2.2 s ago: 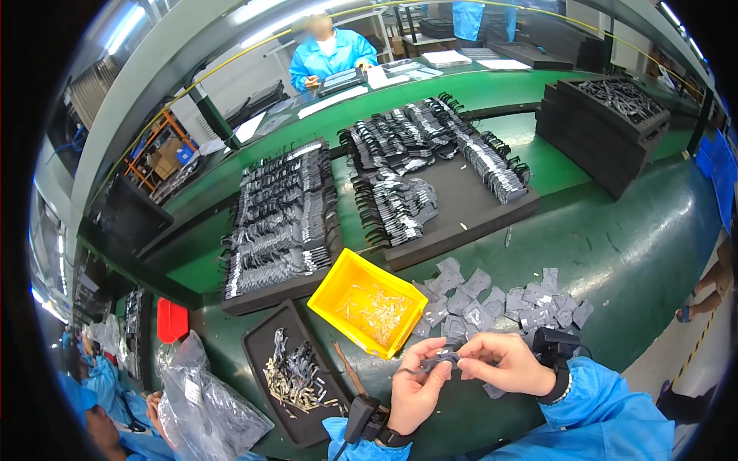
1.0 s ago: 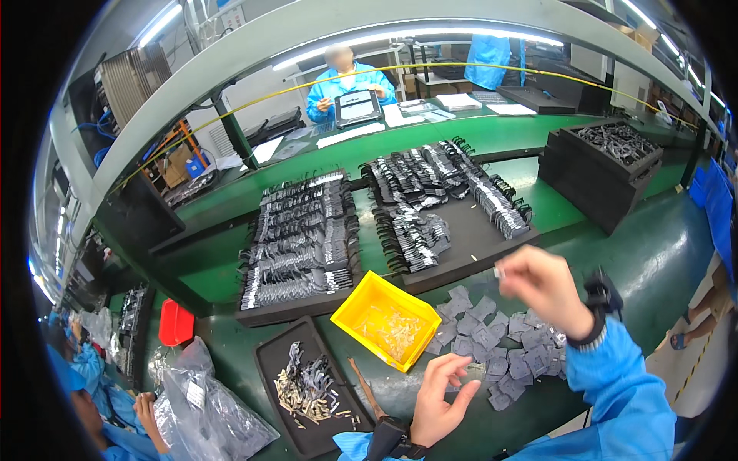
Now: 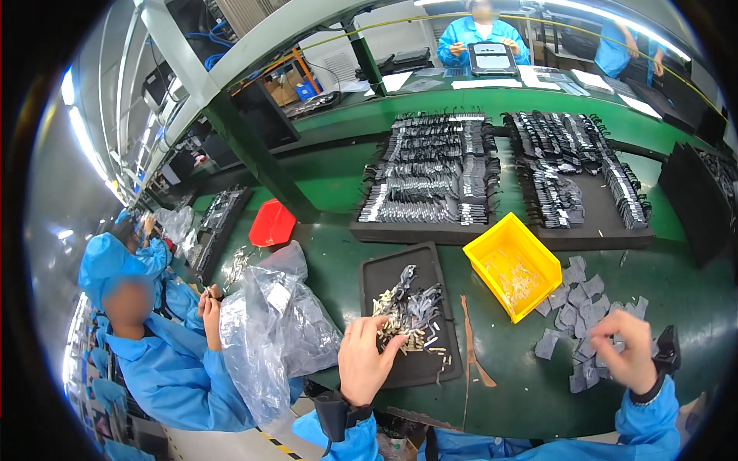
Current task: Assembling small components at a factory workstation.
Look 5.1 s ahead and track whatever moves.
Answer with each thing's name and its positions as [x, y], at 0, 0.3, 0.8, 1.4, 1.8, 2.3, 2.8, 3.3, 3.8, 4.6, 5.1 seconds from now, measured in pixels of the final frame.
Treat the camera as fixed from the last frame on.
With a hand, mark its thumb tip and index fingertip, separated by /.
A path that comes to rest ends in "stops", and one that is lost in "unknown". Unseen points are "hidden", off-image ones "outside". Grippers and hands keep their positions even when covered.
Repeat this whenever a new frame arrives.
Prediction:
thin black flex cable: hidden hidden hidden [456, 354] [450, 358] [543, 348] [525, 321] [518, 305] [518, 296] [518, 295] [525, 281]
left hand: [404, 337]/[393, 328] [434, 358]/[433, 349] [433, 344]/[430, 339] [447, 358]/[447, 346] [445, 353]/[446, 349] [536, 351]/[545, 348] [518, 314]/[524, 312] [516, 306]/[515, 285] [511, 301]/[513, 295] [510, 301]/[511, 295] [504, 295]/[504, 291]
right hand: [597, 338]/[598, 333] [555, 379]/[557, 372] [546, 385]/[545, 378] [515, 391]/[513, 382] [507, 400]/[504, 393] [555, 325]/[543, 336] [537, 310]/[527, 321] [531, 304]/[532, 301] [532, 303]/[530, 299] [530, 298]/[532, 288] [535, 288]/[537, 282]

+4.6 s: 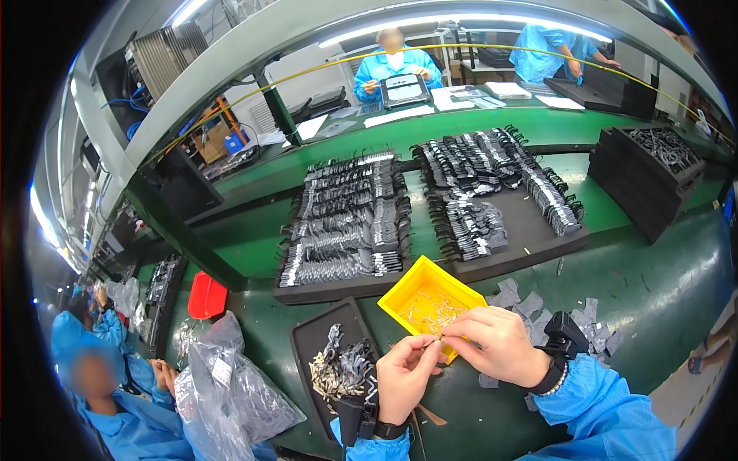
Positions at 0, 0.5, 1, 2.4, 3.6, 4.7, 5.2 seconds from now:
thin black flex cable: [441, 339] [446, 324] [440, 337] [442, 333] hidden [438, 340] [435, 337]
left hand: [435, 345]/[436, 339] [426, 341]/[427, 337] [433, 344]/[433, 337] [439, 346]/[439, 335] [433, 348]/[435, 344] [434, 347]/[425, 329] [434, 345]/[420, 327]

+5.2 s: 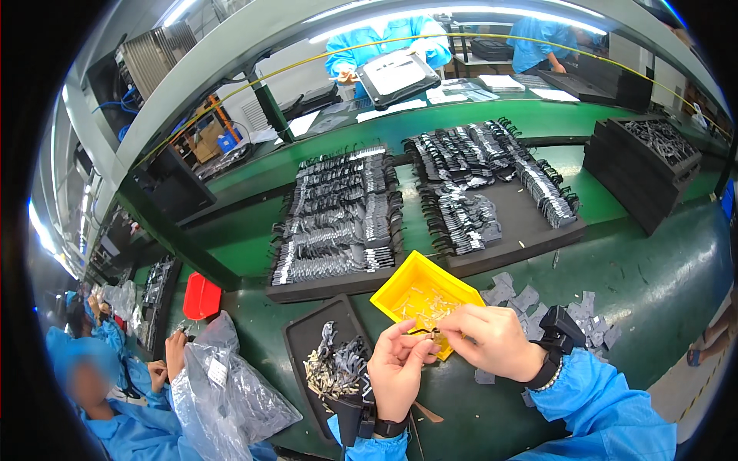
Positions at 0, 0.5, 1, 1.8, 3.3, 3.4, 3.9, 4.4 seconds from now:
thin black flex cable: [429, 333] [436, 337] [434, 327] [442, 329] [439, 338] [441, 341] [449, 370] [527, 403]
left hand: [428, 342]/[413, 323] [427, 345]/[418, 325] [423, 342]/[425, 321] [434, 350]/[438, 325] [437, 347]/[416, 321] [436, 347]/[416, 321] [442, 360]/[434, 339] [491, 389]/[488, 355]
right hand: [450, 334]/[448, 327] [447, 338]/[448, 331] [450, 326]/[447, 320] [449, 334]/[448, 329] [456, 330]/[463, 324] [458, 314]/[461, 308] [467, 371]/[456, 374] [533, 414]/[534, 413]

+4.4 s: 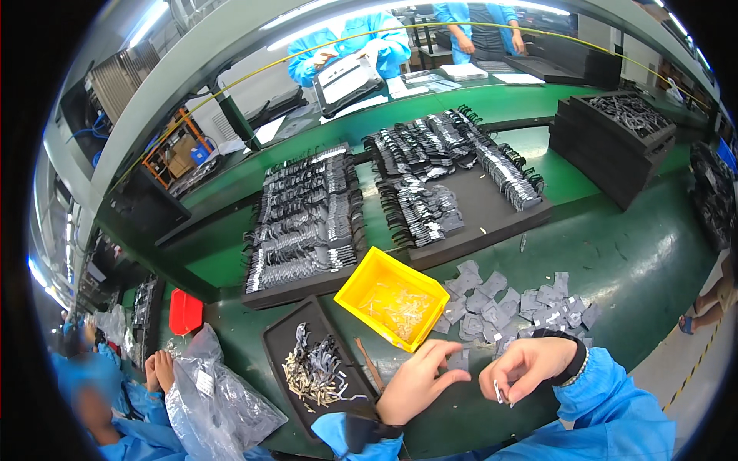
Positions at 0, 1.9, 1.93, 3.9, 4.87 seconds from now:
thin black flex cable: [500, 392] [479, 334] [478, 333] [467, 343] [467, 343]
left hand: [466, 379]/[459, 344] [456, 362]/[459, 350] stops
right hand: [508, 403]/[509, 402] [483, 347]/[473, 352] [486, 343]/[475, 349] [474, 356]/[467, 360] [472, 358]/[466, 361]

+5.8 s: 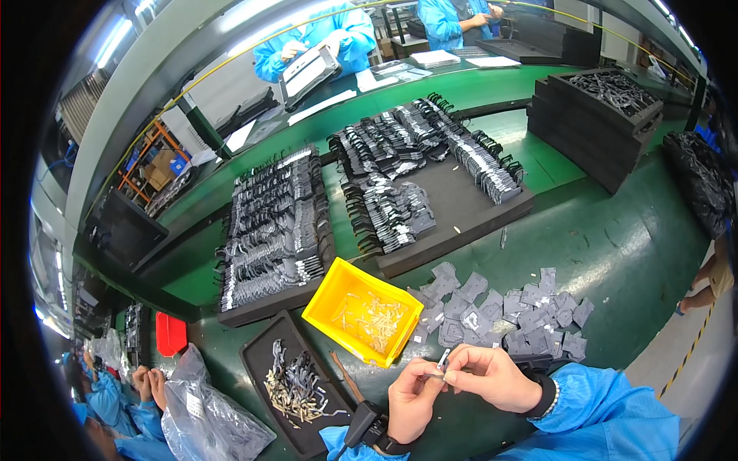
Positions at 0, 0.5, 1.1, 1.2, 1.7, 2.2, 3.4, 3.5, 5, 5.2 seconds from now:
thin black flex cable: [444, 358] [443, 357] [455, 364] [454, 359] [456, 378] [458, 381] [425, 391] [422, 391] [411, 384] [412, 387]
flat gray pad with white label: [437, 373] [439, 373] [436, 378] [436, 379] [442, 392] [443, 398] [442, 382] [441, 382] [433, 368] [432, 370]
left hand: [443, 378]/[440, 371] [440, 376]/[439, 366] [427, 368]/[431, 358] [424, 368]/[432, 358] [439, 374]/[452, 364] [444, 381]/[462, 373] [443, 384]/[445, 363] [440, 385]/[446, 363] [435, 370]/[432, 354] [437, 373]/[436, 360]
right hand: [450, 378]/[448, 377] [452, 373]/[444, 375] [459, 369]/[464, 364] [463, 363]/[468, 356] [458, 382]/[450, 375] [462, 387]/[456, 382] [463, 374]/[459, 366] [463, 376]/[460, 369] [455, 375]/[455, 359] [454, 376]/[452, 360]

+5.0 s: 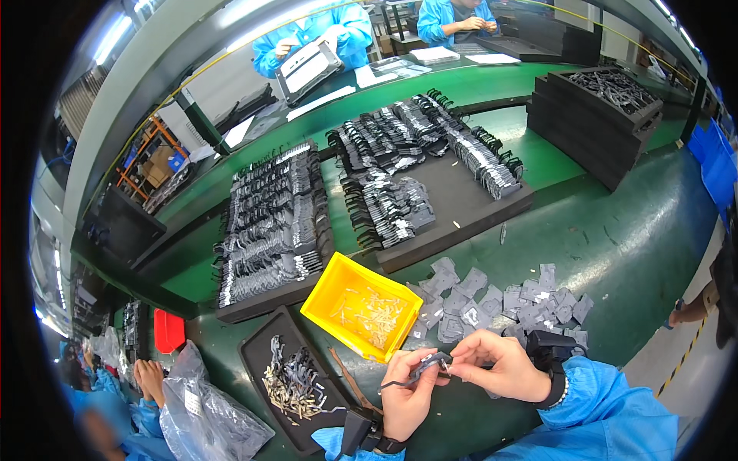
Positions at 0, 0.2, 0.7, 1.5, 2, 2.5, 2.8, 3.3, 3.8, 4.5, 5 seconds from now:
thin black flex cable: [411, 379] [412, 382] [419, 391] [416, 382] [416, 384] [437, 365] [457, 342] [418, 381] [415, 385] stops
flat gray pad with white label: [432, 363] [432, 365] [434, 370] [432, 364] [433, 367] [448, 353] [464, 331] [431, 365] [432, 372] stops
left hand: [435, 366]/[432, 349] [437, 368]/[435, 355] [441, 372]/[430, 363] [438, 367]/[434, 358] [440, 371]/[441, 357] [455, 357]/[458, 343] [466, 341]/[465, 330] [445, 365]/[446, 356] [443, 374]/[444, 365] stops
right hand: [455, 370]/[455, 354] [454, 372]/[452, 356] [447, 378]/[452, 361] [454, 371]/[453, 361] [457, 373]/[454, 364] [470, 357]/[469, 352] [488, 332]/[483, 328] [458, 369]/[454, 363] [458, 378]/[453, 369] stops

